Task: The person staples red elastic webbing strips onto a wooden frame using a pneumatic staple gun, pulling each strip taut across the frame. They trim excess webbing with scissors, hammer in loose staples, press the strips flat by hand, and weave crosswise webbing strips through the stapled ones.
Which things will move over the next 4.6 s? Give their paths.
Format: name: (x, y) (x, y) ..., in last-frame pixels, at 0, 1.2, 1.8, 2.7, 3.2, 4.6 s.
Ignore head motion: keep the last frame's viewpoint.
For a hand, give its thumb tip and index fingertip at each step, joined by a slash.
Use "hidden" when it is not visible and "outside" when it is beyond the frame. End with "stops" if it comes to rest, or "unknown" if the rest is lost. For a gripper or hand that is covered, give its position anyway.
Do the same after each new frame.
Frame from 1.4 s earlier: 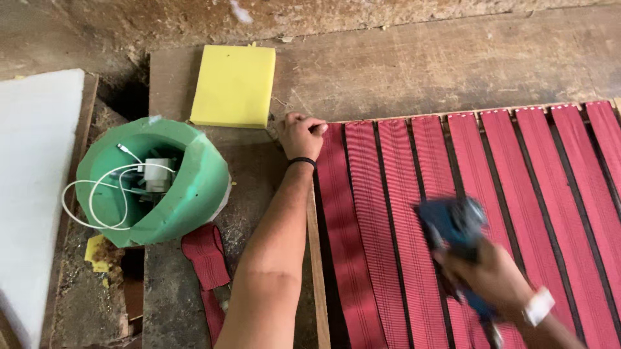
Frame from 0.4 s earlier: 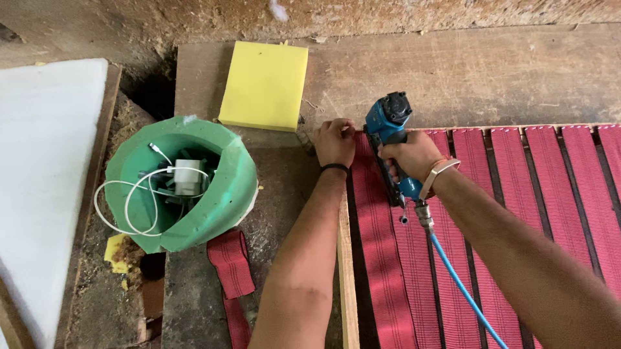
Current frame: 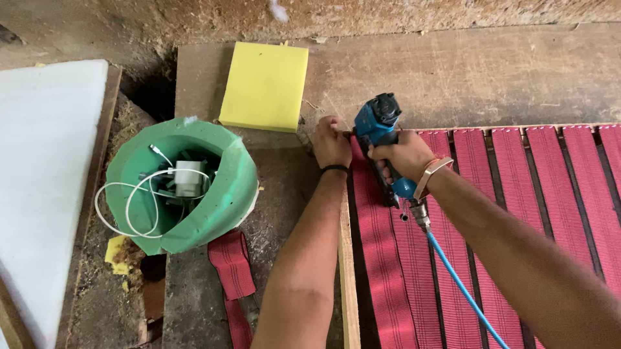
blue pneumatic staple gun: (384, 145) (444, 175) (420, 177) (517, 256) outside outside
red elastic webbing strip: (376, 242) (368, 242) (370, 246) (383, 271) (385, 288) (374, 272)
left hand: (335, 129)/(336, 120) (332, 135)/(331, 124) (332, 129)/(331, 119) (397, 323)/(394, 312) (397, 323)/(415, 324) outside
right hand: (370, 154)/(377, 159) (424, 180)/(429, 188) (402, 179)/(404, 186) (489, 245)/(489, 244) outside outside

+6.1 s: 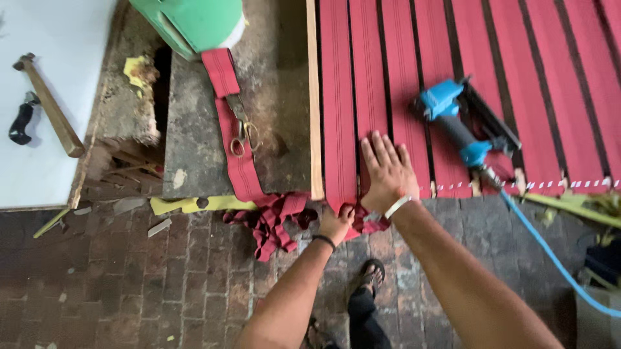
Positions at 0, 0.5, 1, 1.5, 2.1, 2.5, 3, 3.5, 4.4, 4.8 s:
blue pneumatic staple gun: (461, 121) (457, 114) (409, 226) (392, 239) (376, 233) (361, 232) (391, 257) (412, 181) (356, 96) (356, 131)
red elastic webbing strip: (339, 97) (334, 89) (352, 123) (362, 125) (366, 119) (366, 119) (356, 114) (339, 82) (345, 85) (345, 85)
left hand: (355, 203)/(354, 208) (350, 206)/(343, 205) (359, 223)/(352, 227) (365, 224)/(363, 226) (367, 230)/(367, 226) (364, 225)/(361, 228) (367, 214)/(367, 229) (345, 208)/(340, 201) (221, 49)/(224, 46) outside/(203, 7)
right hand: (371, 194)/(367, 137) (427, 152)/(458, 111) (400, 248)/(409, 249) (383, 257)/(394, 261) (364, 251)/(378, 253) (355, 250)/(371, 250) (376, 273)/(388, 295) (397, 198)/(400, 182) (359, 98)/(355, 90) (363, 133)/(362, 129)

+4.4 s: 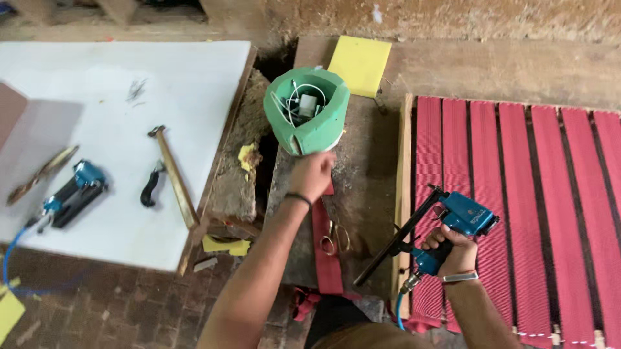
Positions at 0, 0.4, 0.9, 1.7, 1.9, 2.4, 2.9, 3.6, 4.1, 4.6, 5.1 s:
blue pneumatic staple gun: (446, 231) (435, 250) (434, 253) (433, 249) (432, 252) outside outside outside outside outside outside
red elastic webbing strip: (428, 194) (428, 194) (428, 194) (428, 194) (428, 194) (428, 194) (428, 194) (428, 194) (422, 221) stops
strip of metal staples: hidden hidden hidden (305, 138) (299, 177) (441, 304) hidden hidden hidden hidden hidden
left hand: (328, 164)/(331, 161) (313, 106)/(307, 109) (315, 102)/(306, 100) (311, 138)/(300, 136) (295, 185)/(287, 188) (423, 306)/(415, 305) outside outside (403, 315)/(394, 307) (413, 322)/(409, 327) (415, 317)/(403, 321)
right hand: (446, 228)/(439, 214) (438, 250)/(436, 243) (435, 253)/(434, 255) (433, 250)/(431, 249) (432, 250)/(431, 245) outside/(481, 328) outside outside (450, 348)/outside outside outside

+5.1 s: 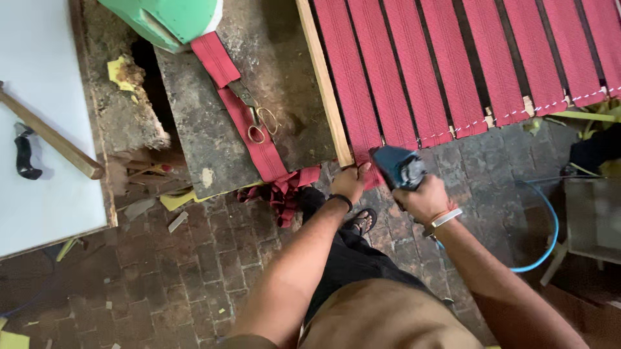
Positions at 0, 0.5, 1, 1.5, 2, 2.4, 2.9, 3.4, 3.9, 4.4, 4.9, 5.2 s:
blue pneumatic staple gun: (401, 174) (389, 181) (400, 178) (471, 216) (483, 186) (500, 129) (531, 49) (522, 36) (501, 50) stops
brass-handled scissors: (255, 117) (255, 117) (255, 117) (255, 117) (255, 117) (255, 117) (255, 117) (255, 117) (255, 117) (244, 89) (334, 80) (381, 68)
red elastic webbing strip: (347, 68) (352, 71) (351, 67) (335, 42) (330, 17) stops
left hand: (367, 163)/(360, 174) (369, 171)/(366, 178) (372, 164)/(365, 179) (356, 180)/(357, 178) (392, 125)/(392, 100) (415, 102)/(409, 69) (401, 92)/(392, 59) (384, 123)/(373, 104) (269, 124)/(254, 123) (263, 94)/(254, 96) (336, 78)/(343, 102) (399, 86)/(397, 94)
right hand: (397, 192)/(407, 192) (388, 198)/(400, 199) (397, 196)/(410, 192) (447, 219)/(452, 229) (460, 193)/(463, 193) (470, 172)/(485, 127) (478, 100)/(490, 58) (465, 59)/(462, 37) (395, 109)/(385, 89) (401, 142)/(396, 131) (380, 123)/(371, 123) (407, 122)/(395, 126)

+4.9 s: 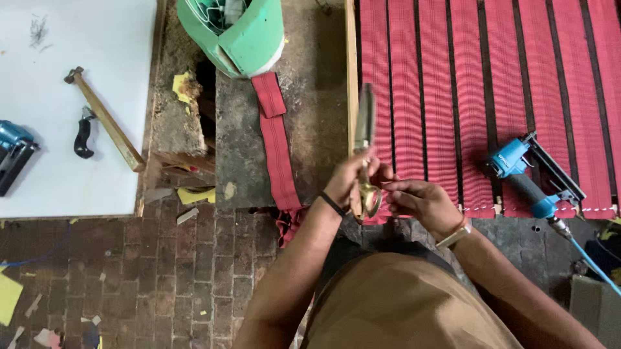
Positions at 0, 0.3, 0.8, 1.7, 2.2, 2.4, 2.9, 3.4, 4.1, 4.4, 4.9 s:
blue pneumatic staple gun: (529, 176) (529, 176) (529, 176) (529, 176) (529, 176) (529, 176) (529, 176) (529, 176) (576, 204) (579, 204) outside
brass-handled scissors: (365, 160) (408, 157) (457, 217) (390, 203) (387, 203) (372, 199) (290, 124) (305, 143) stops
red elastic webbing strip: (376, 92) (376, 92) (361, 112) (360, 96) (365, 104) stops
long loose red webbing: (291, 225) (291, 225) (291, 225) (304, 220) (308, 220) (284, 211) (254, 118) (334, 158) stops
left hand: (367, 149)/(369, 171) (422, 170)/(419, 173) (366, 212)/(354, 208) (357, 213)/(353, 213) (342, 218)/(334, 226) (257, 191)/(256, 196) (227, 48)/(225, 49) (299, 115)/(297, 94) (443, 223)/(446, 176) (439, 208)/(436, 169) outside
right hand: (398, 193)/(390, 190) (422, 203)/(410, 202) (480, 238)/(490, 228) (416, 215)/(429, 210) (409, 214)/(419, 210) (401, 208)/(409, 197) (318, 137)/(324, 129) (395, 180)/(394, 173) (500, 218)/(519, 194) (519, 208)/(536, 180) outside

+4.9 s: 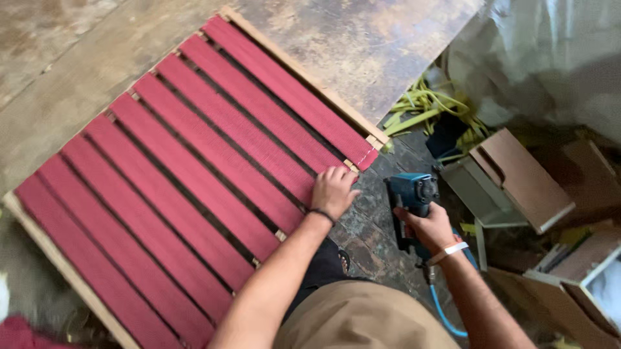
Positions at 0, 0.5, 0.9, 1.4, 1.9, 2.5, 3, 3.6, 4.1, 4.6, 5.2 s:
blue pneumatic staple gun: (414, 208) (414, 160) (403, 148) (397, 145) (385, 161) (384, 162) (372, 172) (362, 181) (351, 191) (338, 198) (331, 205)
left hand: (359, 193)/(355, 177) (364, 165)/(355, 164) (354, 159)/(349, 159) (353, 159)/(350, 158) (337, 155)/(341, 146) (340, 179)/(332, 181) (334, 178)/(332, 174) (329, 211)/(318, 197) (323, 200)/(317, 199) (301, 200)/(306, 191) (302, 228)/(294, 219)
right hand: (398, 212)/(406, 215) (400, 180)/(407, 184) (392, 167)/(402, 170) (390, 162)/(403, 166) (379, 178)/(391, 176) (379, 178)/(394, 187) (372, 190)/(388, 193) (363, 198)/(378, 197) (359, 211)/(377, 213) (350, 218)/(363, 212) (339, 220)/(351, 213)

